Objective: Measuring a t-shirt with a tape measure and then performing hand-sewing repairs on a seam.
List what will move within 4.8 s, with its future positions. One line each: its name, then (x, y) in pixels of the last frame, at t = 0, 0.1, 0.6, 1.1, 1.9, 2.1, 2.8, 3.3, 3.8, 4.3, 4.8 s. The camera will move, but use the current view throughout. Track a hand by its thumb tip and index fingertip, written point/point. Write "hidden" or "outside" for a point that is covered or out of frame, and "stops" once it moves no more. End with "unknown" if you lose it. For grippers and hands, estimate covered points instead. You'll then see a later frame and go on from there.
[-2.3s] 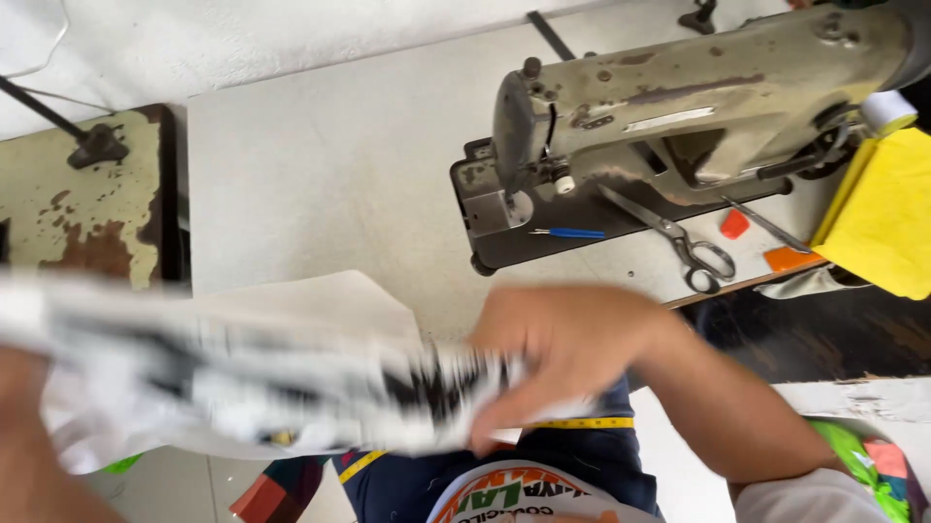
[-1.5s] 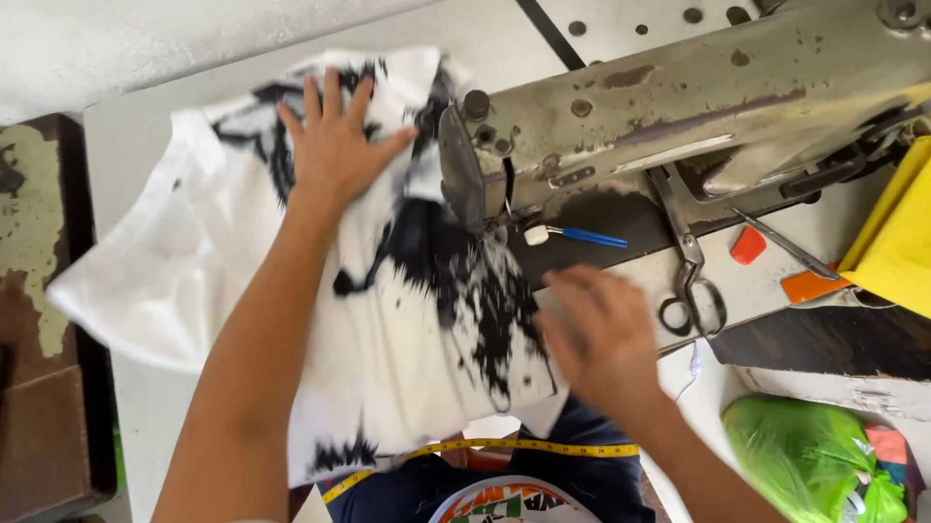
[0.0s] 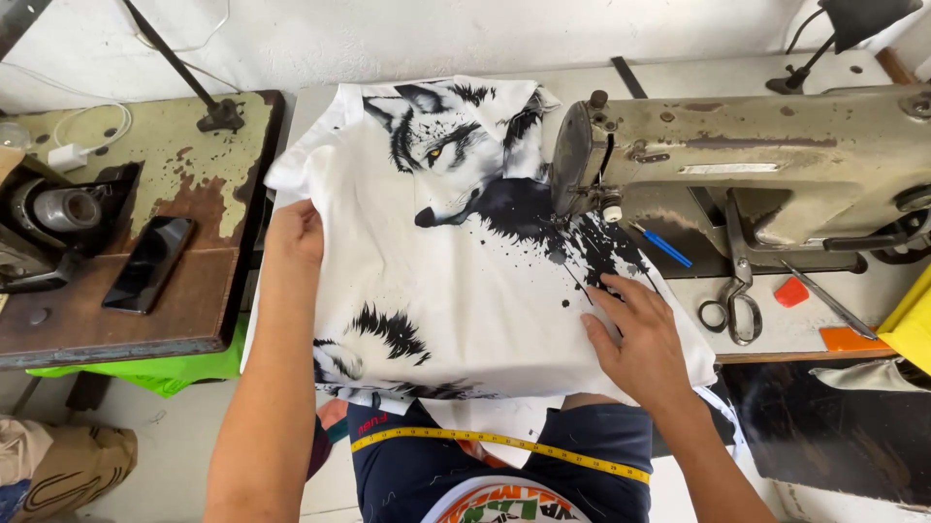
white wolf-print t-shirt: (458, 247) (458, 244) (435, 258) (435, 258) (458, 258) (455, 251) stops
yellow tape measure: (502, 440) (502, 440) (502, 440) (388, 465) (548, 363) (511, 321) (444, 266) (431, 291) (432, 290) (442, 295) (434, 301)
left hand: (311, 198)/(313, 195) (318, 187)/(323, 184) (236, 160)/(189, 149) (501, 471)/(490, 483) (403, 250)/(405, 232) (453, 253)/(450, 254) (355, 186)/(379, 176) (349, 159)/(350, 145) (350, 143)/(351, 143) (337, 129)/(335, 125) (332, 127)/(333, 123)
right hand: (586, 317)/(588, 294) (584, 312)/(588, 289) (587, 326)/(584, 303) (523, 459)/(517, 463) (585, 285)/(615, 240) (521, 287)/(535, 243) (463, 291)/(463, 265) (449, 324)/(439, 297) (450, 332)/(447, 310) (476, 360)/(472, 333) (471, 372)/(463, 348)

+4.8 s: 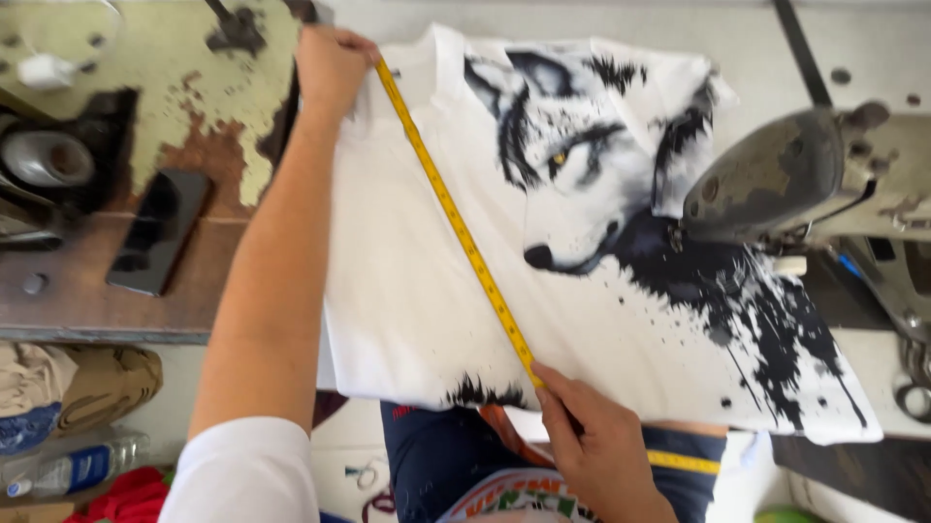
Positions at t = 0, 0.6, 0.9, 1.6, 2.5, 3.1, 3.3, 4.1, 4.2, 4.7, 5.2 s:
white wolf-print t-shirt: (538, 247) (536, 243) (536, 243) (517, 239) (470, 223) (507, 209) (507, 209) (521, 240) (517, 240) (505, 232) (496, 214)
yellow tape measure: (495, 298) (493, 304) (492, 283) (493, 286) (516, 251) (464, 374) (566, 398) (606, 439) stops
left hand: (375, 56)/(376, 51) (368, 44)/(372, 44) (380, 37)/(370, 20) (515, 316)/(492, 262) (432, 140)/(409, 100) (520, 193)/(519, 166) (640, 292)/(633, 262) (560, 408)/(558, 401) (454, 313)/(434, 273) (568, 146)/(550, 81) (566, 377)/(590, 351)
right hand: (544, 400)/(534, 368) (541, 411)/(528, 371) (531, 397)/(522, 355) (552, 302)/(565, 257) (693, 426)/(695, 413) (654, 481)/(652, 482) (657, 472)/(651, 468) (739, 372)/(711, 358) (752, 408)/(721, 392) (643, 452)/(642, 457) (649, 378)/(637, 368)

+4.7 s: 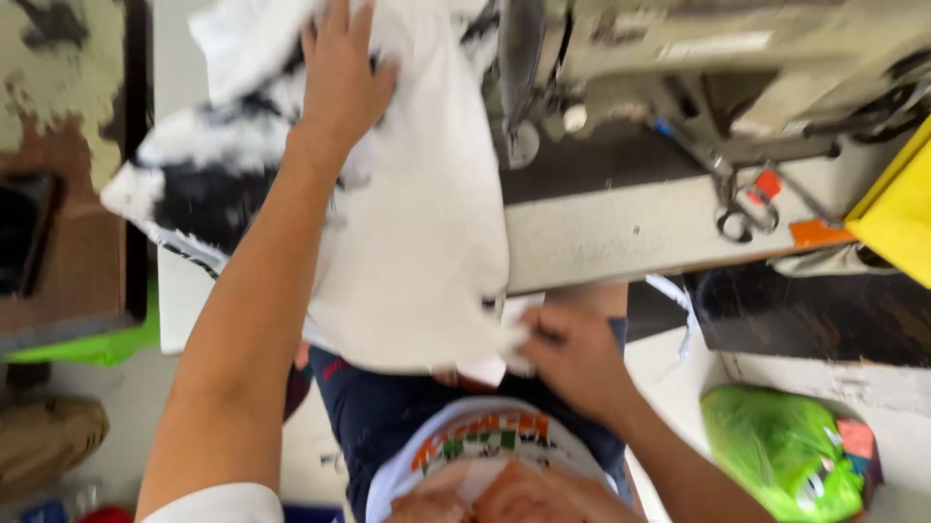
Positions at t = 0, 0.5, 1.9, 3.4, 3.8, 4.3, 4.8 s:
white wolf-print t-shirt: (371, 182) (326, 153) (354, 127) (305, 159) stops
blue seam ripper: (663, 128) (663, 128) (663, 128) hidden (488, 260) stops
left hand: (405, 85)/(368, 23) (397, 279)/(416, 252) (461, 253)/(454, 258) (431, 223)/(449, 223) stops
right hand: (511, 342)/(513, 348) (480, 267)/(461, 258) (873, 311)/(895, 276) (467, 253)/(451, 239) stops

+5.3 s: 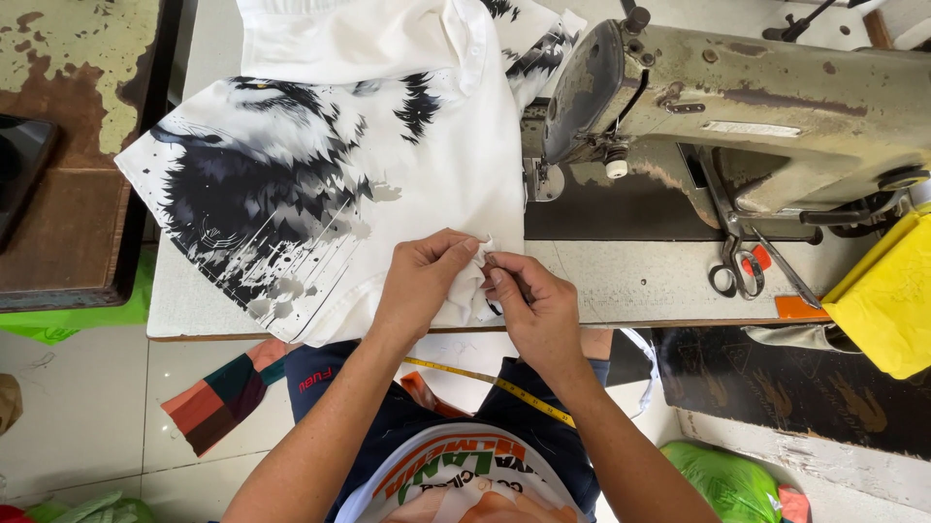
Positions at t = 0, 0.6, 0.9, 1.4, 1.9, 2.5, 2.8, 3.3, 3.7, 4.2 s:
blue seam ripper: (522, 286) (522, 286) (521, 286) (520, 286) (520, 286) hidden hidden hidden (480, 289) (482, 293)
left hand: (474, 240)/(485, 245) (473, 240)/(486, 248) (472, 241)/(485, 250) (472, 241)/(485, 250) (472, 240)/(484, 251) (477, 259)/(485, 264) (446, 256)/(446, 261) (435, 257)/(447, 253) (440, 266)/(446, 251) (432, 265)/(443, 252)
right hand: (497, 271)/(487, 257) (497, 271)/(488, 257) (497, 271)/(488, 257) (496, 273)/(489, 258) (497, 271)/(489, 256) (503, 241)/(497, 238) (490, 253)/(477, 248) (462, 274)/(450, 262) (452, 269)/(444, 256) (454, 268)/(441, 256)

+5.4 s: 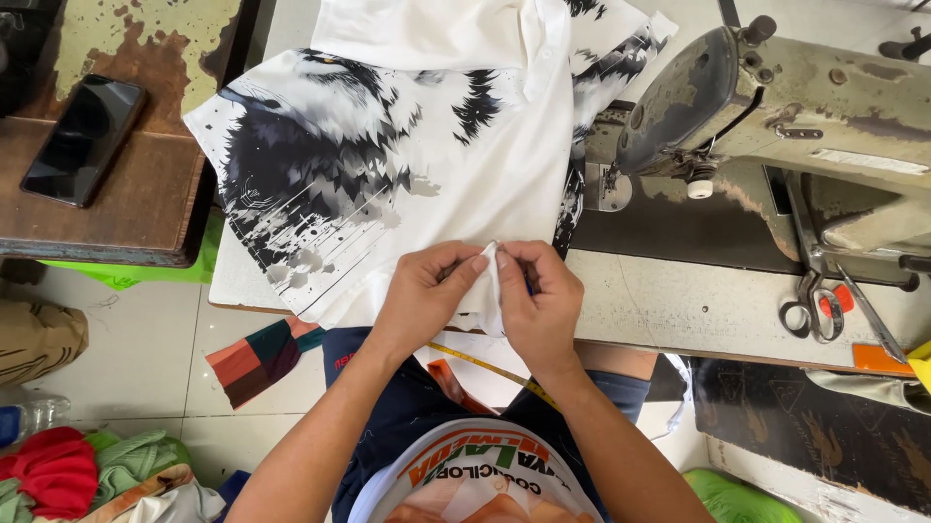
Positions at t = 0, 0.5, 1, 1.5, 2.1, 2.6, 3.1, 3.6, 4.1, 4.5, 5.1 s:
white wolf-print t-shirt: (412, 157) (410, 159) (411, 159) (412, 157) (412, 157) (416, 156) (411, 162) (401, 177) stops
blue seam ripper: (529, 283) (528, 303) (522, 298) (523, 297) (524, 295) (530, 284) (535, 274) hidden hidden hidden hidden
left hand: (483, 258)/(495, 257) (482, 254)/(489, 254) (474, 244)/(488, 251) (474, 246)/(487, 252) (474, 245)/(487, 254) (470, 248)/(483, 258) (473, 259)/(485, 274) (510, 328)/(471, 317) (492, 318)/(481, 332) (483, 315)/(477, 334) (477, 274)/(497, 282)
right hand: (510, 253)/(504, 251) (500, 278)/(491, 271) (500, 278)/(493, 265) (499, 277)/(493, 264) (500, 275)/(492, 266) (566, 235)/(556, 235) (502, 285)/(488, 271) (497, 293)/(489, 294) (507, 309)/(498, 316) (498, 310)/(490, 319) (541, 294)/(526, 304)

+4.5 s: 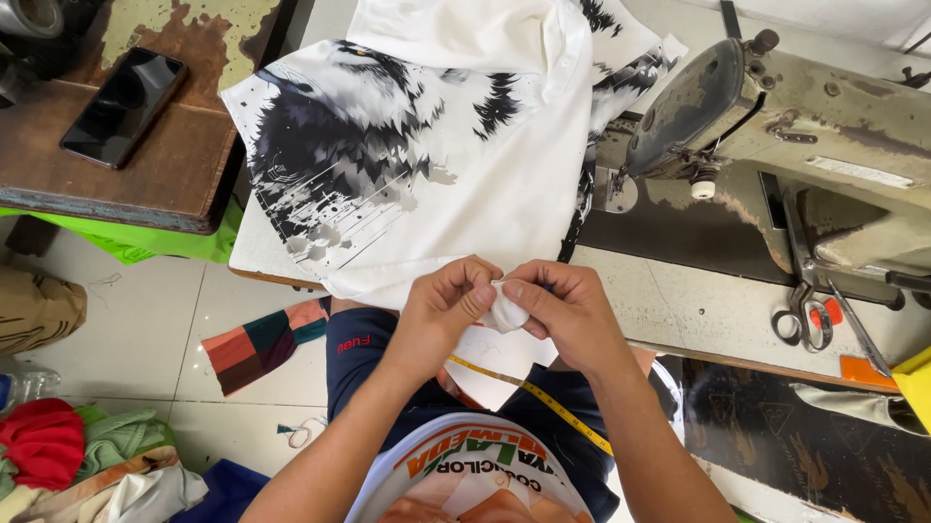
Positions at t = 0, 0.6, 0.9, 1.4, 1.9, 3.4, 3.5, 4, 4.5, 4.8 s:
blue seam ripper: hidden hidden (573, 295) (578, 286) hidden hidden hidden (553, 316) (555, 330) (541, 333)
left hand: (495, 284)/(487, 302) (496, 236)/(513, 248) (504, 278)/(517, 289) (506, 275)/(509, 279) (492, 254)/(500, 265) (491, 264)/(499, 272) (480, 254)/(490, 263) (499, 289)/(509, 302) (513, 312)/(504, 315) (502, 310)/(497, 319)
right hand: (508, 284)/(500, 292) (551, 270)/(535, 279) (529, 297)/(525, 286) (548, 278)/(545, 255) (511, 281)/(502, 271) (578, 244)/(562, 252) (589, 252)/(575, 258) (516, 305)/(516, 309) (524, 308)/(522, 307) (519, 311)/(517, 314)

